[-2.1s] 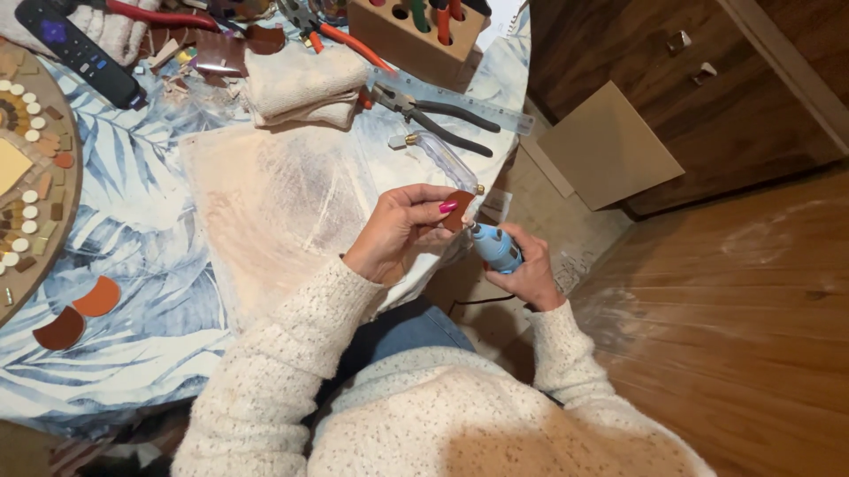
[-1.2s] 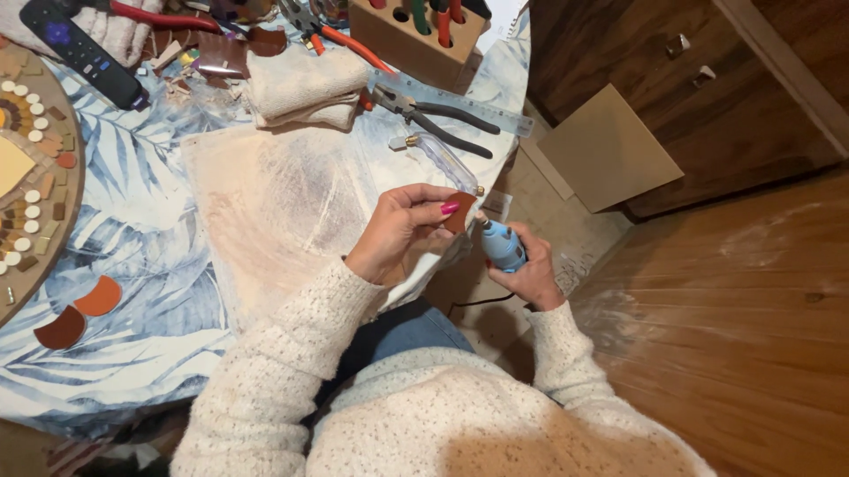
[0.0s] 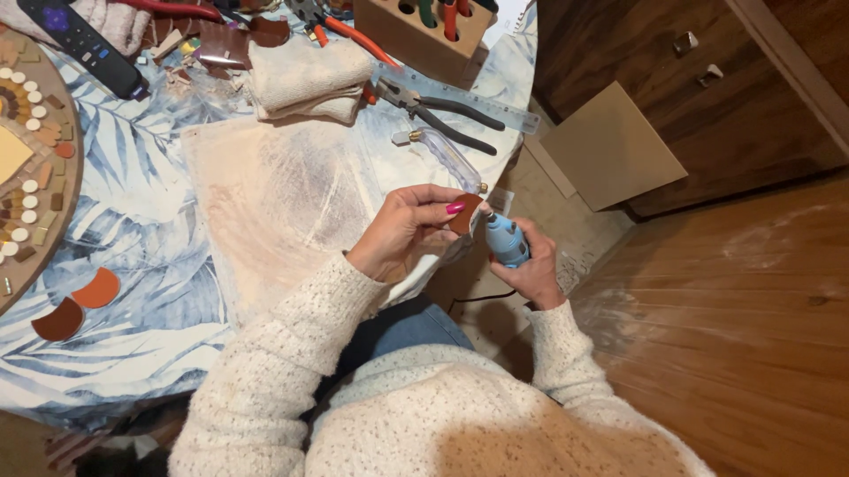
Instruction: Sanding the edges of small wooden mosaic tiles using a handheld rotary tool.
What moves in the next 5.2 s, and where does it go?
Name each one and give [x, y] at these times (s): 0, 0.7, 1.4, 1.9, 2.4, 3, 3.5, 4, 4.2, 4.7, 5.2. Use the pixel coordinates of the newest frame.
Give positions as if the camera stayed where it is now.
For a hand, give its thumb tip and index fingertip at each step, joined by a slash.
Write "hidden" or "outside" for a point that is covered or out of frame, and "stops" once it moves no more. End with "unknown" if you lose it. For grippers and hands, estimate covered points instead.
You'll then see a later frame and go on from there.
light blue rotary tool: [504, 238] [506, 239] [504, 242] [501, 234] [502, 233] [488, 225] [493, 210] [498, 193] [486, 142] [515, 185] [516, 194]
reddish-brown scallop-shaped tile: [464, 215] [465, 215] [463, 215] [461, 207] [459, 205] [439, 194] [439, 151] [450, 159] [423, 120] [463, 159] [468, 163]
left hand: [449, 205]/[464, 199] [449, 206]/[465, 199] [449, 205]/[465, 198] [448, 202]/[468, 191] [448, 200]/[465, 188] [432, 201]/[449, 189] [425, 144]/[441, 140] [435, 161]/[448, 150] [412, 129]/[433, 109] [454, 153]/[471, 143] [458, 157]/[474, 148]

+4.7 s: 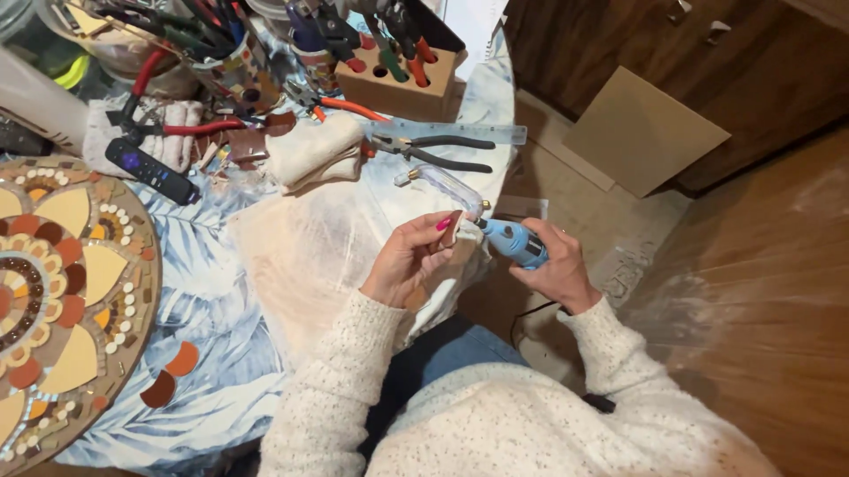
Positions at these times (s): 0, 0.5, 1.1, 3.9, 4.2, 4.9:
reddish-brown scallop-shaped tile: [451, 229] [459, 230] [457, 232] [452, 197] [455, 211] [461, 224]
left hand: [440, 226]/[457, 213] [448, 227]/[463, 214] [447, 228]/[462, 215] [437, 195]/[453, 185] [442, 215]/[459, 200] [450, 220]/[464, 209]
right hand: [513, 263]/[523, 224] [518, 274]/[527, 232] [515, 280]/[523, 238] unknown

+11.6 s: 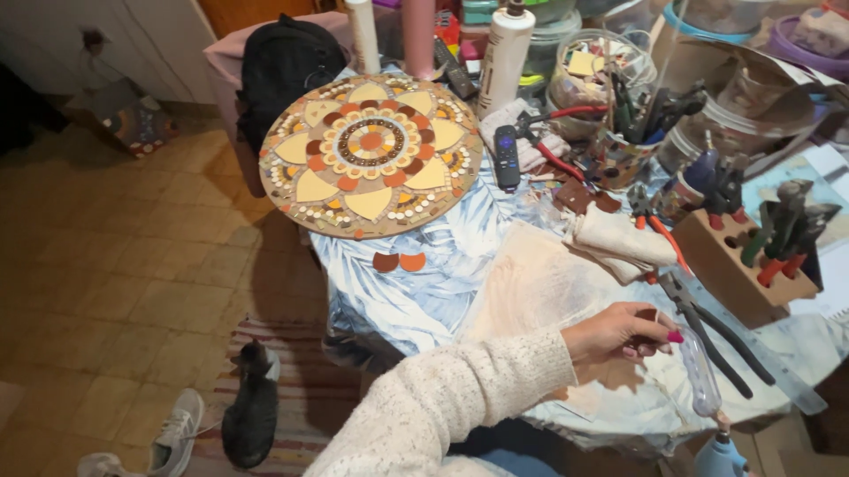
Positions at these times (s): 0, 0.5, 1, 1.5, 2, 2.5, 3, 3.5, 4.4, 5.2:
light blue rotary tool: hidden hidden [722, 475] outside [708, 471] [702, 465] [690, 467] stops
reddish-brown scallop-shaped tile: [662, 326] [662, 326] [670, 341] [670, 340] [678, 389] [670, 391] [666, 390] stops
left hand: [667, 332]/[674, 334] [670, 321]/[670, 337] [668, 344]/[689, 343] [668, 345]/[690, 340] [678, 379]/[701, 386] [670, 381]/[694, 390] [668, 380]/[690, 389] stops

